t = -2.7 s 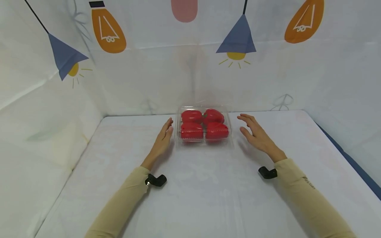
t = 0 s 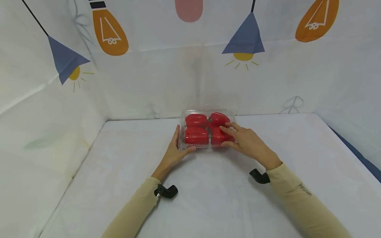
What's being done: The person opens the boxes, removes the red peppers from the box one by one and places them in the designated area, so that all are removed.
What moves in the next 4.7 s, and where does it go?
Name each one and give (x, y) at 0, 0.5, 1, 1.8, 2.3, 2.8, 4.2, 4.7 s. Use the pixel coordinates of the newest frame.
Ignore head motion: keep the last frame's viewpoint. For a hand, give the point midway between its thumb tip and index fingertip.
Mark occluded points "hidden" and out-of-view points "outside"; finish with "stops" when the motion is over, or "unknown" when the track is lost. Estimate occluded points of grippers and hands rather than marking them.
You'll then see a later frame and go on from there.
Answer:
right hand: (223, 139) (223, 139) (225, 140) (228, 141) (228, 140) (229, 140) (230, 140) (235, 125)

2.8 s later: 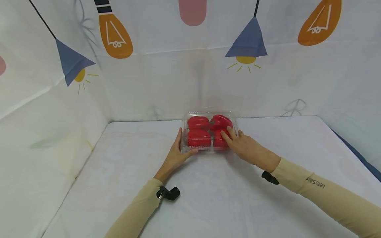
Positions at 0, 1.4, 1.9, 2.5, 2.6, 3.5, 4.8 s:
clear plastic clamshell box: (210, 132) (210, 132) (210, 130) (210, 125) (210, 125) (210, 120) (211, 119)
right hand: (231, 142) (232, 142) (238, 127) (248, 105) (248, 103) (239, 100) (234, 115)

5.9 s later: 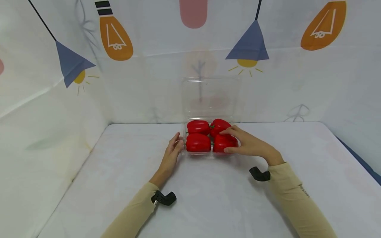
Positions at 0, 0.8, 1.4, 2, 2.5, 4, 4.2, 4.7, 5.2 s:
right hand: (223, 144) (224, 144) (224, 145) (225, 144) (229, 143) (227, 141) (227, 140) (227, 138) (229, 135)

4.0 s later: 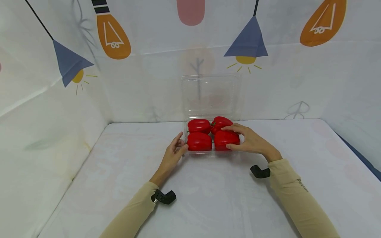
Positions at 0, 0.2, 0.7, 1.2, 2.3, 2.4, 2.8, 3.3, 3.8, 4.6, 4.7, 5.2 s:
red bell pepper: (227, 140) (226, 140) (227, 139) (229, 138) (228, 136) (227, 136) (226, 132) (227, 129) (229, 128) (234, 123) (235, 122) (236, 120)
right hand: (226, 139) (226, 138) (227, 136) (228, 133) (230, 132) (230, 131) (232, 129) (234, 125) (236, 122) (242, 117) (242, 117) (245, 115)

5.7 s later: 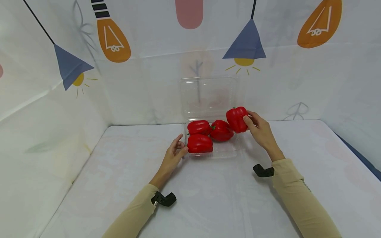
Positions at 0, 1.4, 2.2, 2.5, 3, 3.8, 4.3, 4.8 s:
red bell pepper: (238, 120) (246, 118) (249, 124) stops
right hand: (247, 115) (255, 114) (260, 119) (260, 121) (259, 122) (259, 122) (260, 122) (264, 122)

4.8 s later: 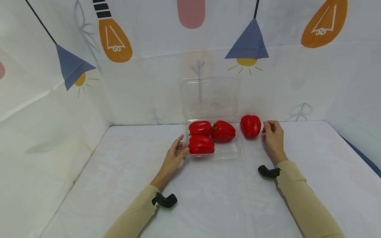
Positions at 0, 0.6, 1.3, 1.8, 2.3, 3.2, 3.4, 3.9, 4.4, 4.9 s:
right hand: (267, 123) (266, 122) (256, 120) (248, 122) (243, 124) (226, 131) (225, 131) (226, 131) (226, 134) (228, 130)

